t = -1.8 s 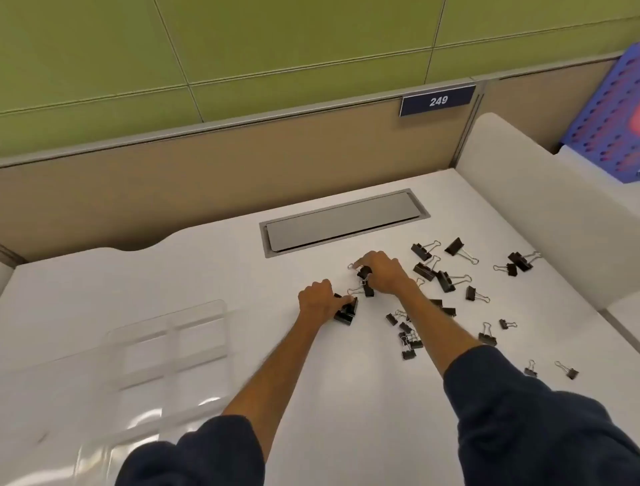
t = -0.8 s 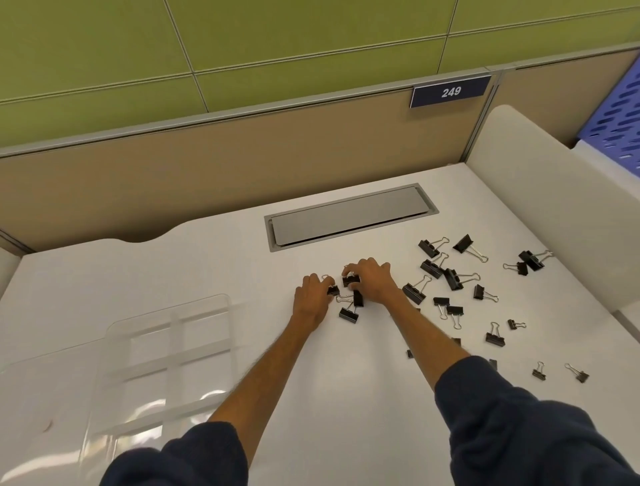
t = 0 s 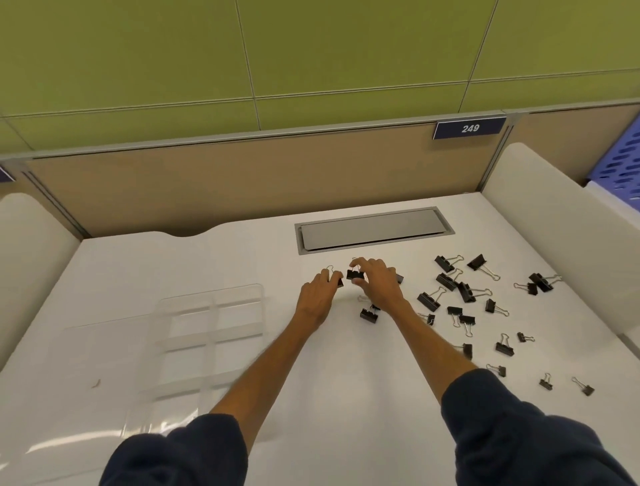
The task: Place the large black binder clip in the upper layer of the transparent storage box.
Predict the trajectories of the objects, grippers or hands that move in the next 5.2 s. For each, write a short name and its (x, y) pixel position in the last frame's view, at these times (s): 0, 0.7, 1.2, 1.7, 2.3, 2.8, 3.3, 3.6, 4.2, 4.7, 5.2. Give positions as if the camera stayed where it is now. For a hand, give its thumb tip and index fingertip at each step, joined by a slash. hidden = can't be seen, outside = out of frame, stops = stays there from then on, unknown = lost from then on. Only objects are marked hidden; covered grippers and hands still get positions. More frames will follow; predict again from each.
medium black binder clip: (339, 282) (224, 297) (169, 317) (173, 320) (180, 333) (172, 335) stops
medium black binder clip: (355, 274) (256, 290) (206, 305) (192, 325) stops
left hand: (326, 295)/(337, 277) (213, 302)/(219, 291) (155, 318)/(168, 312) (159, 320)/(170, 317) (170, 333)/(178, 326) (152, 321)/(173, 316) (149, 310)/(172, 298) (193, 310)/(207, 303) (325, 311)/(314, 303) (384, 302)/(368, 293) (367, 302)/(371, 296)
right hand: (353, 279)/(353, 267) (251, 301)/(250, 283) (199, 316)/(203, 294) (183, 332)/(188, 313) (183, 332)/(190, 328) (192, 318)/(186, 325) (224, 299)/(215, 299) (261, 300)/(253, 298) (374, 298)/(358, 289) (405, 299)/(395, 287) (397, 297)/(397, 292)

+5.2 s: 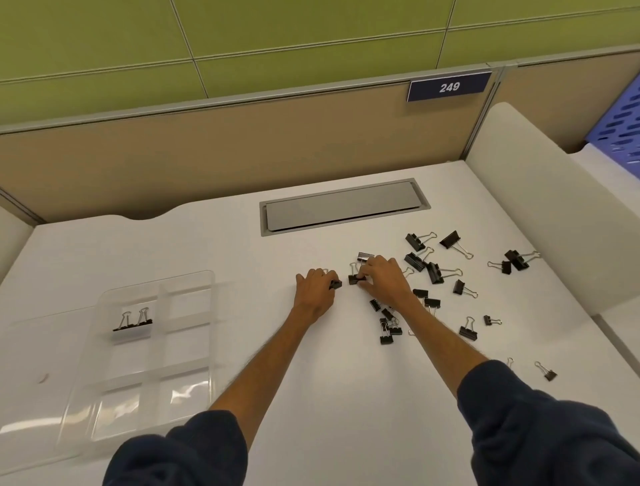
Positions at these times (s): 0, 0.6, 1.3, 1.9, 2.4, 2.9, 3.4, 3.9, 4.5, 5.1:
medium black binder clip: (335, 285) (334, 281) (278, 284) (157, 300) (116, 319) (125, 322) (121, 325) hidden hidden hidden
medium black binder clip: (355, 279) (368, 269) (314, 271) (192, 281) (136, 305) (139, 318) stops
left hand: (327, 286)/(333, 280) (322, 283)/(336, 273) (267, 285)/(277, 276) (138, 307)/(155, 295) (100, 322)/(113, 309) (109, 321)/(125, 313) (109, 321)/(115, 324) (130, 291)/(136, 297) (241, 280)/(241, 270) (299, 292)/(317, 276)
right hand: (360, 280)/(360, 275) (371, 274)/(374, 275) (318, 278)/(315, 273) (193, 291)/(192, 279) (137, 309)/(134, 303) (140, 317)/(134, 316) (148, 307)/(133, 309) (171, 287)/(170, 284) (282, 270)/(279, 266) (366, 263)/(355, 253)

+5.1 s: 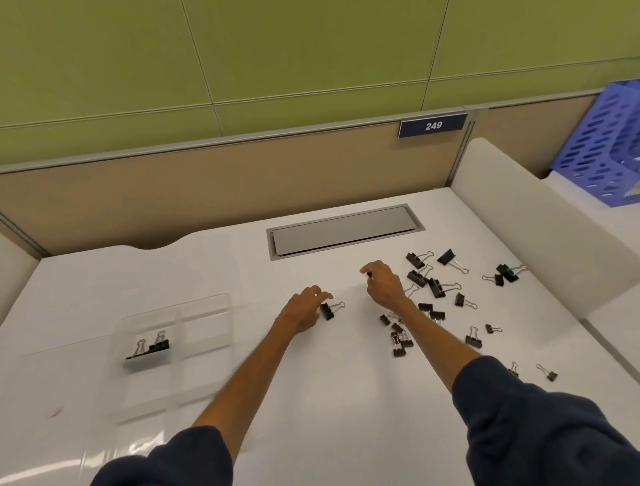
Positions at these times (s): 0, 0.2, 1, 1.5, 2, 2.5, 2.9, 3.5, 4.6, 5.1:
medium black binder clip: (327, 311) (328, 312) (335, 305) (315, 298) (286, 296) (251, 292) (205, 308) (186, 331) (204, 336) (201, 337)
medium black binder clip: (370, 275) (373, 273) (374, 278) (361, 272) (335, 265) (294, 266) (251, 275) (210, 316) (217, 331) (221, 330)
left hand: (313, 310)/(329, 294) (326, 312)/(334, 299) (335, 307)/(330, 300) (315, 302)/(309, 294) (284, 299)/(278, 292) (249, 299)/(241, 291) (201, 315)/(195, 308) (181, 335)/(176, 328) (186, 332)/(188, 326) (179, 337)/(178, 328)
right hand: (374, 280)/(363, 272) (382, 280)/(372, 268) (376, 280)/(373, 274) (363, 277)/(362, 271) (328, 278)/(341, 271) (280, 281)/(290, 267) (237, 288)/(241, 279) (197, 330)/(197, 321) (214, 329)/(204, 333) (220, 324)/(214, 326)

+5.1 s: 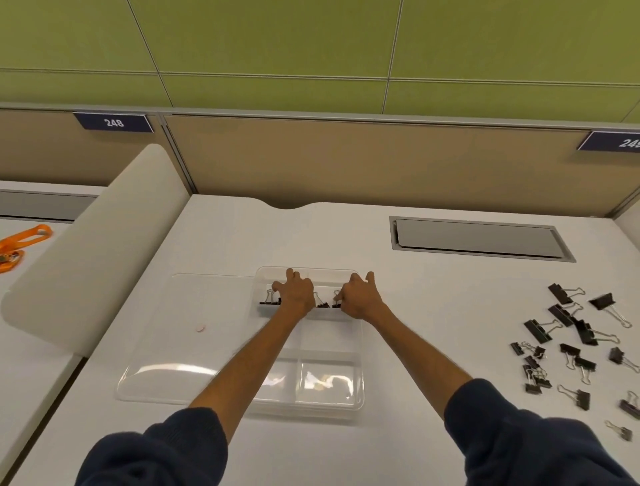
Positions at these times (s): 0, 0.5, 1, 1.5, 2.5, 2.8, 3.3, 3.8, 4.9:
medium black binder clip: (321, 304) (320, 306) (317, 303) (315, 300) (266, 300) (270, 298) hidden hidden hidden
medium black binder clip: (337, 303) (337, 306) (334, 306) (332, 305) (280, 294) (285, 299) hidden hidden hidden
left hand: (306, 299)/(304, 290) (313, 299)/(321, 304) (319, 303)/(311, 298) (318, 293)/(314, 293) (268, 289)/(264, 288) (263, 294)/(264, 292) (301, 283)/(305, 275) (387, 299)/(395, 291) (532, 331)/(545, 320)
right hand: (345, 298)/(336, 298) (344, 302)/(332, 305) (332, 304)/(332, 306) (332, 321)/(330, 307) (284, 286)/(287, 285) (288, 289)/(288, 285) (347, 281)/(341, 276) (447, 313)/(442, 306) (581, 333)/(584, 325)

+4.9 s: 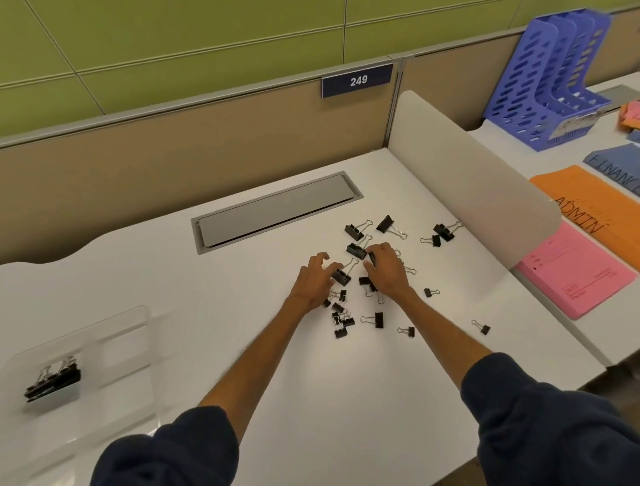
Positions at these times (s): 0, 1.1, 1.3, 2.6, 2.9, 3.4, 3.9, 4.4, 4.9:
large black binder clip: (341, 277) (313, 271) (286, 275) (115, 354) (114, 356) (119, 358) (117, 360) (115, 362) (112, 363)
large black binder clip: (373, 258) (347, 252) (319, 254) (135, 337) (126, 350) (137, 349) (132, 352) (135, 352) (138, 352)
left hand: (330, 280)/(339, 264) (313, 276)/(311, 264) (284, 279)/(282, 269) (110, 361)/(110, 347) (104, 361)/(109, 354) (99, 363)/(112, 359) (97, 354)/(110, 355) (121, 330)/(133, 322) (223, 305)/(229, 298)
right hand: (367, 262)/(370, 253) (362, 264)/(348, 243) (336, 266)/(319, 249) (151, 341)/(133, 336) (140, 346)/(124, 345) (133, 345)/(141, 353) (131, 346)/(130, 357) (199, 310)/(178, 307) (287, 286)/(274, 277)

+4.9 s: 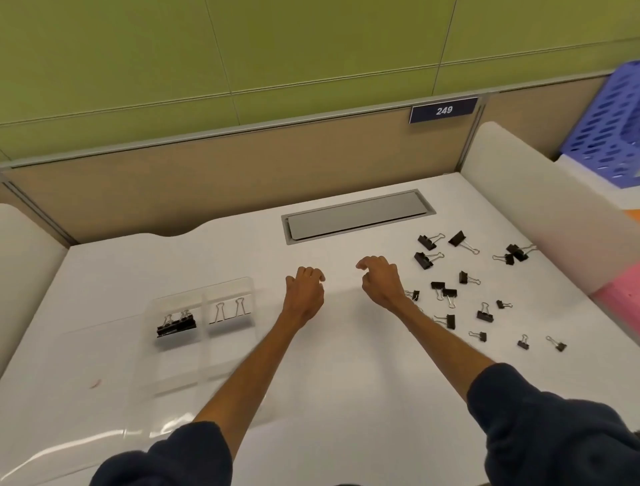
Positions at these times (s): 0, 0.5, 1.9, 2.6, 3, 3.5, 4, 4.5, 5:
large black binder clip: (423, 261) (423, 261) (413, 265) (371, 263) (314, 265) (231, 290) (216, 316) (221, 317) (222, 317)
large black binder clip: (457, 238) (457, 238) (451, 246) (415, 247) (346, 245) (255, 274) (236, 308) (236, 311) (239, 313)
left hand: (316, 284)/(321, 279) (373, 284)/(382, 275) (412, 267)/(415, 256) (367, 269)/(373, 254) (310, 269)/(315, 257) (227, 293)/(233, 278) (214, 316)/(217, 308) (213, 320)/(220, 314) (216, 320)/(220, 318)
right hand: (372, 277)/(360, 267) (439, 276)/(428, 265) (454, 256)/(458, 245) (422, 259)/(416, 239) (352, 254)/(344, 236) (260, 276)/(251, 269) (238, 308)/(232, 303) (236, 312)/(236, 306) (243, 303)/(247, 309)

